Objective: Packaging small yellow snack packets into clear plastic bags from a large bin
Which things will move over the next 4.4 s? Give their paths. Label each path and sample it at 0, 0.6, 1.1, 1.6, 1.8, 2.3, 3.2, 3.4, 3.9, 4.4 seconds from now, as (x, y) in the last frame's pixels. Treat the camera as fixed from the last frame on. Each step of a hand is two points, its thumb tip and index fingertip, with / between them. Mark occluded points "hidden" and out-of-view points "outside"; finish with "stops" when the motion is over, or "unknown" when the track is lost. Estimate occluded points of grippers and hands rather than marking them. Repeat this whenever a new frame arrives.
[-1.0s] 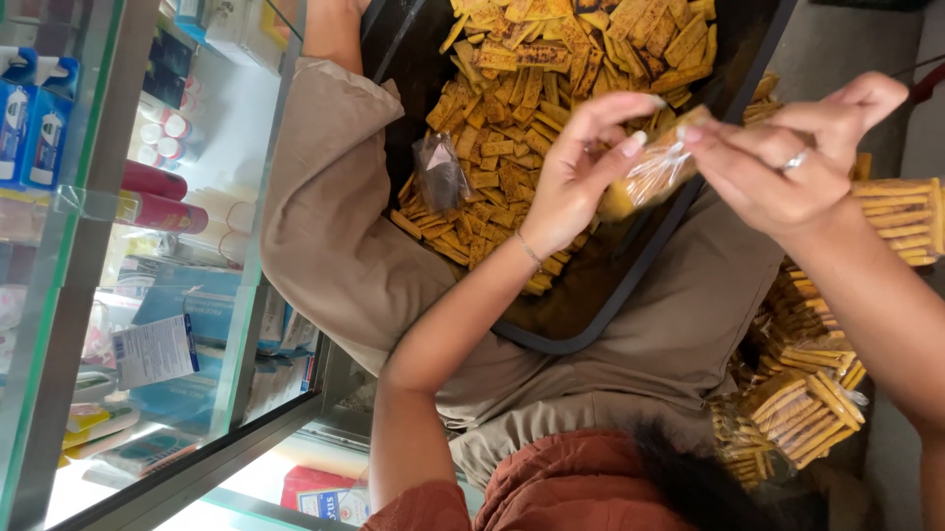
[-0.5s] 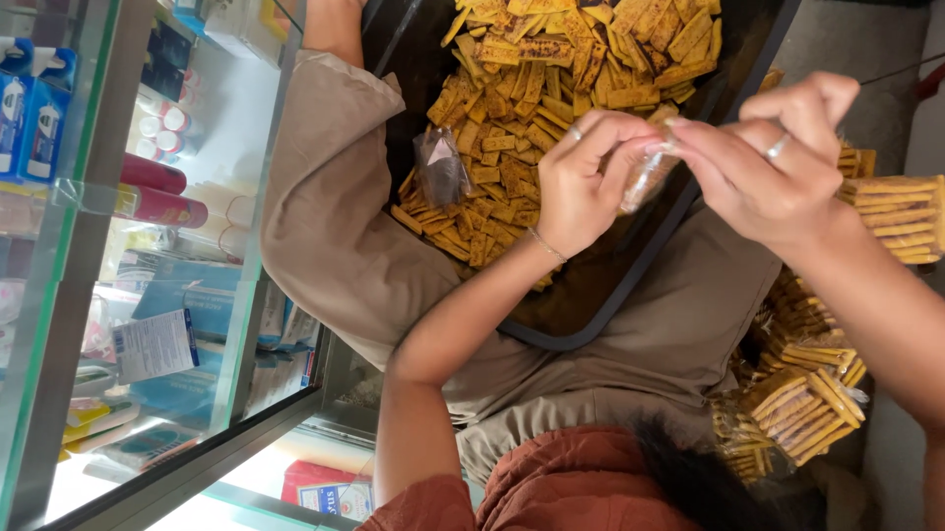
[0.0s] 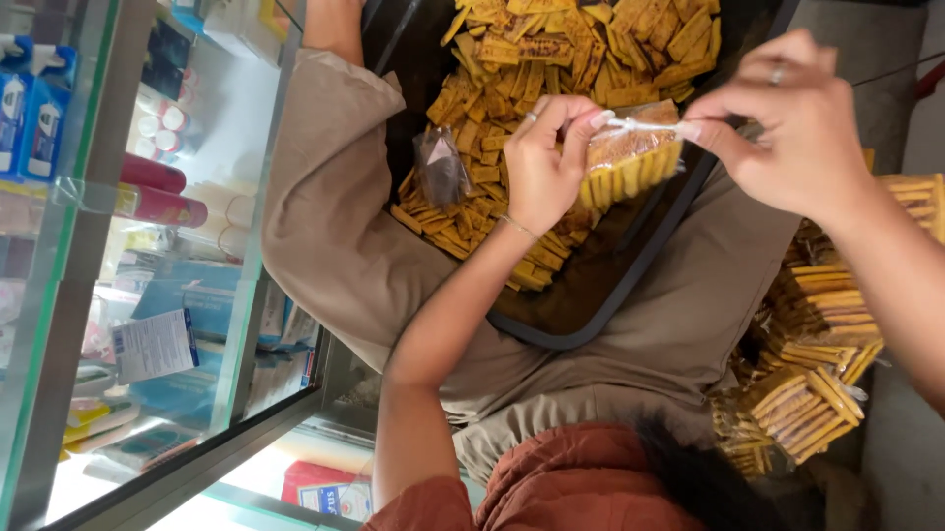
clear plastic bag of yellow snack sticks: (632, 153) (627, 162) (621, 206) (619, 184) (635, 159) (643, 152) (638, 157) (637, 157) (629, 176) (639, 165)
left hand: (599, 116)/(599, 114) (623, 129)/(624, 123) (657, 151)/(648, 146) (622, 154)/(633, 107) (630, 146)/(625, 120) (625, 115)/(625, 103) (637, 104)/(628, 88) (636, 114)/(626, 111) (618, 129)/(641, 111) (627, 144)/(637, 136)
right hand: (689, 134)/(694, 121) (654, 135)/(648, 124) (651, 172)/(643, 152) (648, 137)/(650, 123) (647, 128)/(651, 117) (647, 108)/(650, 94) (643, 90)/(645, 83) (637, 93)/(644, 82) (639, 110)/(632, 112) (656, 118)/(641, 109)

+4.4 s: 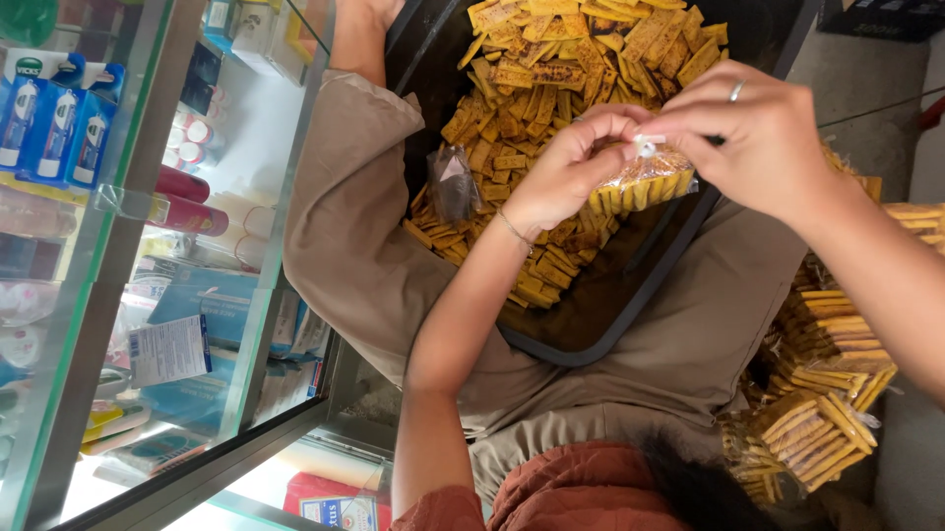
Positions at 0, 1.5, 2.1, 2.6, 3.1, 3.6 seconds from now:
clear plastic bag of yellow snack sticks: (644, 177) (641, 192) (655, 187) (649, 146) (626, 182) (630, 189)
left hand: (632, 156)/(642, 149) (653, 146)/(672, 104) (650, 130)/(660, 118) (617, 147)/(623, 136) (632, 165)/(632, 168) (633, 176)/(628, 182)
right hand: (661, 132)/(647, 123) (671, 128)/(688, 138) (685, 104)/(696, 122) (685, 116)/(693, 114) (661, 151)/(663, 150) (656, 157)/(657, 166)

